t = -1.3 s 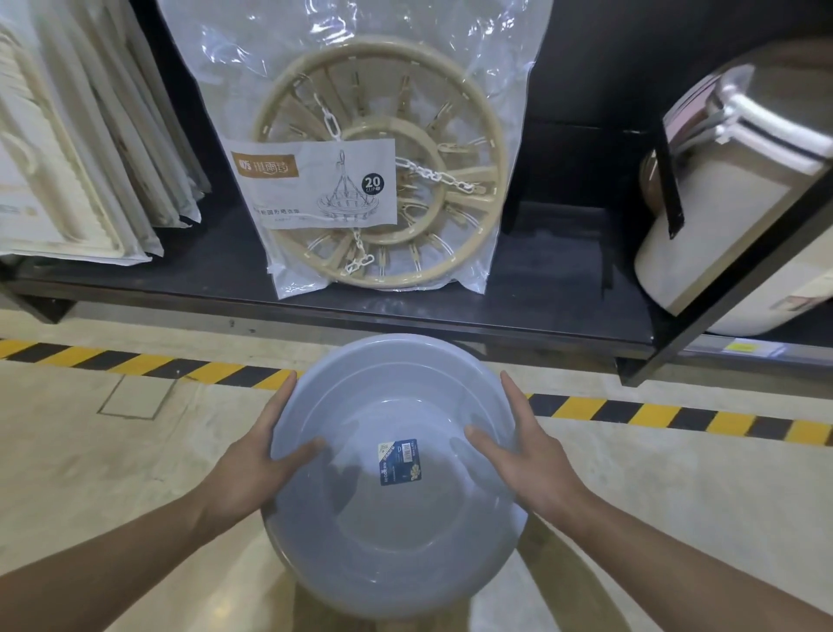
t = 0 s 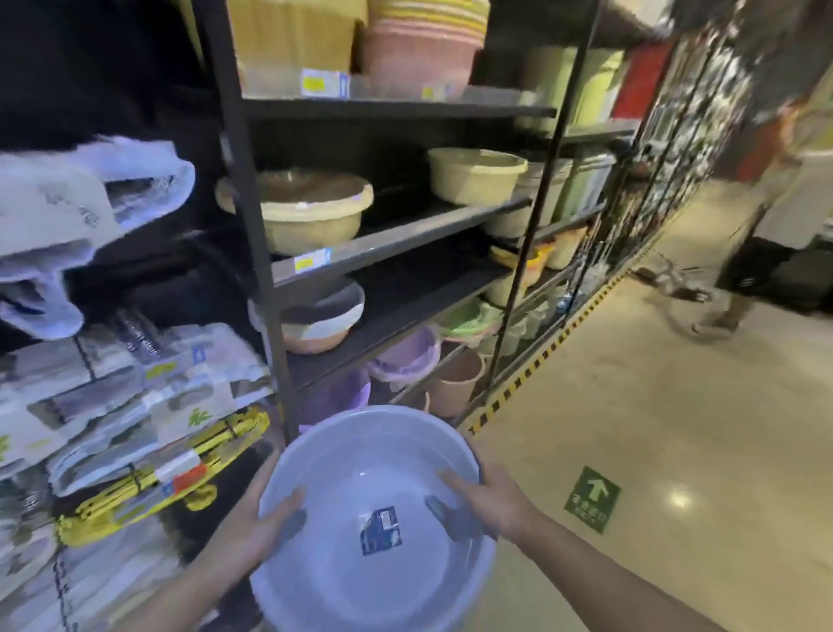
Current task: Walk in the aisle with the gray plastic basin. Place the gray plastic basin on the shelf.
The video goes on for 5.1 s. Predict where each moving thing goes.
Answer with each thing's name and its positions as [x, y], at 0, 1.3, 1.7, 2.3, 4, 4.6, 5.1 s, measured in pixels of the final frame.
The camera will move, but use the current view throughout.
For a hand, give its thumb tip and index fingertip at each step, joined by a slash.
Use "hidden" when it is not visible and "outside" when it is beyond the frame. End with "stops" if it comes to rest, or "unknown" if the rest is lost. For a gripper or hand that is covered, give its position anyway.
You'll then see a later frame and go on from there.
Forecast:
stack of plastic basins with gray top basin: [374, 524] [573, 335] [560, 283] [535, 247] [486, 257] [477, 254] [470, 252]
left hand: [302, 487]/[286, 439] [536, 305]/[508, 291] [532, 257]/[510, 247] [512, 230]/[492, 220] [465, 246]/[465, 260] unknown
right hand: [438, 462]/[456, 422] [611, 307]/[612, 298] [590, 257]/[594, 256] [547, 223]/[542, 218] [488, 233]/[487, 240] unknown

